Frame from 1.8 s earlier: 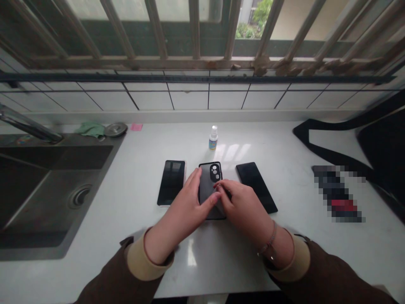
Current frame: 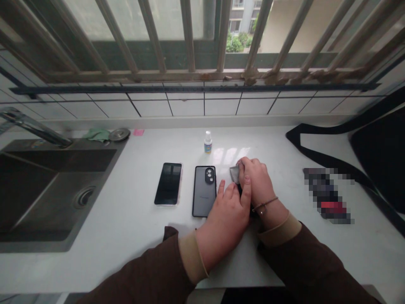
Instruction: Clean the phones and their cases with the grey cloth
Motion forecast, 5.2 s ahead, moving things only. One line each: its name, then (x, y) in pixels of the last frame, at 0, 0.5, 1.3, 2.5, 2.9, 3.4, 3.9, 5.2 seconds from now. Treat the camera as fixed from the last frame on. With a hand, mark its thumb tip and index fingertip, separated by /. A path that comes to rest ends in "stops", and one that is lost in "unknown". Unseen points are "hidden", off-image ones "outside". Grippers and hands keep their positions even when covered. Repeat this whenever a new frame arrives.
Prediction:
silver-backed phone with black screen: (248, 193) (253, 194) (214, 193) (202, 187) (194, 181) (203, 190) (214, 200) (203, 186)
grey cloth: (236, 173) (245, 169) (246, 156) (235, 160) (194, 198) (205, 179) (238, 160) (221, 175)
left hand: (250, 207)/(249, 178) (254, 220)/(254, 182) (208, 177)/(232, 204) (192, 169)/(220, 178) (183, 169)/(207, 172) (196, 173)/(218, 178) (212, 184)/(232, 206) (193, 172)/(217, 179)
right hand: (241, 164)/(239, 167) (251, 158)/(247, 163) (254, 152)/(246, 148) (245, 164)/(236, 155) (208, 210)/(191, 205) (215, 189)/(201, 180) (242, 165)/(235, 155) (217, 173)/(216, 183)

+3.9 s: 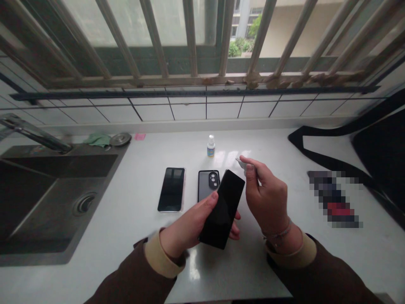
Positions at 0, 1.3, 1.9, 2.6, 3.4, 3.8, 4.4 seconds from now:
silver-backed phone with black screen: (223, 209) (210, 193) (211, 191) (191, 204) (172, 205) (176, 192) (207, 223)
grey cloth: (243, 165) (226, 180) (225, 179) (213, 190) (216, 205) (229, 181) (218, 180)
left hand: (218, 190)/(239, 212) (198, 177)/(221, 184) (198, 178)/(214, 180) (183, 181)/(192, 177) (190, 212)/(166, 183) (144, 174)/(175, 171) (195, 178)/(235, 222)
right hand: (248, 170)/(240, 159) (222, 178)/(221, 188) (218, 182)/(211, 183) (212, 194)/(203, 205) (214, 187)/(203, 197) (234, 172)/(225, 174) (220, 180)/(211, 186)

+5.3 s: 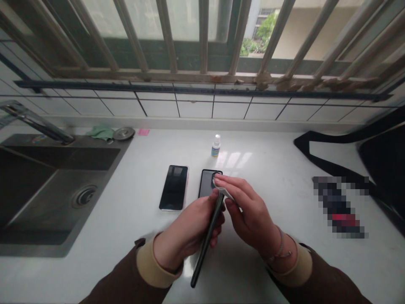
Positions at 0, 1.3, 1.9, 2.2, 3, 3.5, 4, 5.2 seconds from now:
dark translucent phone case: (208, 186) (208, 186) (208, 186) (208, 186) (208, 186) (208, 186) (210, 198) (221, 201)
silver-backed phone with black screen: (208, 236) (207, 196) (204, 195) (197, 192) (204, 199) (229, 203) (228, 198) (223, 199)
grey cloth: (223, 192) (222, 181) (202, 225) (212, 235) (231, 177) (239, 177) stops
left hand: (222, 190)/(226, 210) (197, 174)/(218, 174) (198, 174)/(216, 176) (185, 172)/(209, 176) (209, 179)/(203, 171) (221, 191)/(217, 177) (199, 194)/(204, 183) (216, 186)/(213, 184)
right hand: (228, 199)/(215, 183) (230, 191)/(220, 172) (210, 228)/(192, 219) (222, 222)/(203, 226) (237, 180)/(226, 175) (238, 172)/(219, 177) (230, 174)/(226, 169) (228, 182)/(230, 165)

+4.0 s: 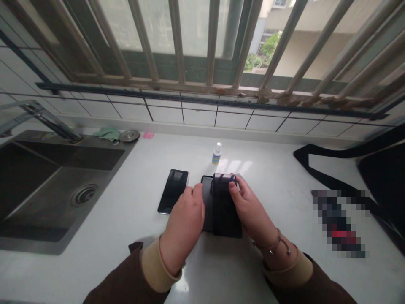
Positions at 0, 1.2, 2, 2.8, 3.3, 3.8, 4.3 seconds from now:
dark translucent phone case: (208, 203) (219, 207) hidden hidden hidden hidden hidden
silver-backed phone with black screen: (226, 205) (220, 207) (221, 227) (207, 203) (203, 191) (203, 188) (213, 197)
black-screen phone with pale case: (173, 191) (173, 191) (173, 191) (173, 191) (175, 188) (176, 185) (177, 183)
left hand: (198, 199)/(203, 188) (215, 192)/(213, 190) (215, 193)/(219, 203) (189, 175)/(195, 184) (177, 169)/(186, 173) (177, 169)/(186, 173) (188, 180)/(173, 164)
right hand: (230, 182)/(225, 176) (227, 189)/(230, 172) (231, 189)/(237, 213) unknown

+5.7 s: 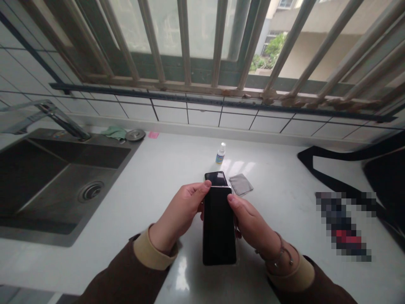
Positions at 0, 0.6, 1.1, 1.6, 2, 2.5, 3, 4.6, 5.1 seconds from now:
silver-backed phone with black screen: (216, 179) (216, 179) (216, 179) (216, 179) (216, 179) (216, 179) (219, 197) stops
black-screen phone with pale case: (219, 225) (206, 191) (210, 188) (206, 187) (203, 188) (191, 191) (185, 193) (180, 197) (180, 197)
left hand: (210, 182)/(215, 198) (186, 168)/(191, 184) (187, 168)/(193, 182) (202, 176)/(195, 168) (213, 184)/(187, 167) (203, 181)/(185, 168) (194, 185)/(179, 180) outside unknown
right hand: (228, 193)/(215, 210) (226, 195)/(222, 219) (210, 213)/(216, 200) (208, 212)/(217, 186) (204, 222)/(212, 184) (212, 211)/(208, 193) (216, 207)/(217, 196) (233, 185)/(232, 177) (230, 186)/(227, 184)

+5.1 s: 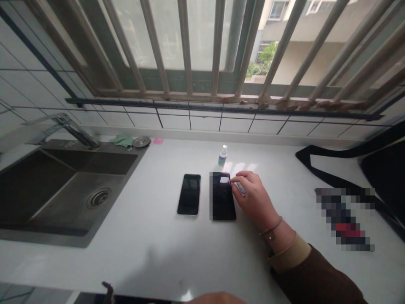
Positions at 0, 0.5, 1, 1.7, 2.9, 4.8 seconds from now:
grey cloth: (240, 187) (243, 183) (243, 183) (248, 180) (223, 161) (216, 164)
small white spray bottle: (223, 155) (223, 155) (223, 155) (207, 158) stops
right hand: (234, 185)/(231, 183) (242, 181)/(239, 178) (240, 167)/(243, 161) (202, 163)/(206, 157) (228, 157)/(229, 154) (232, 184)/(238, 194)

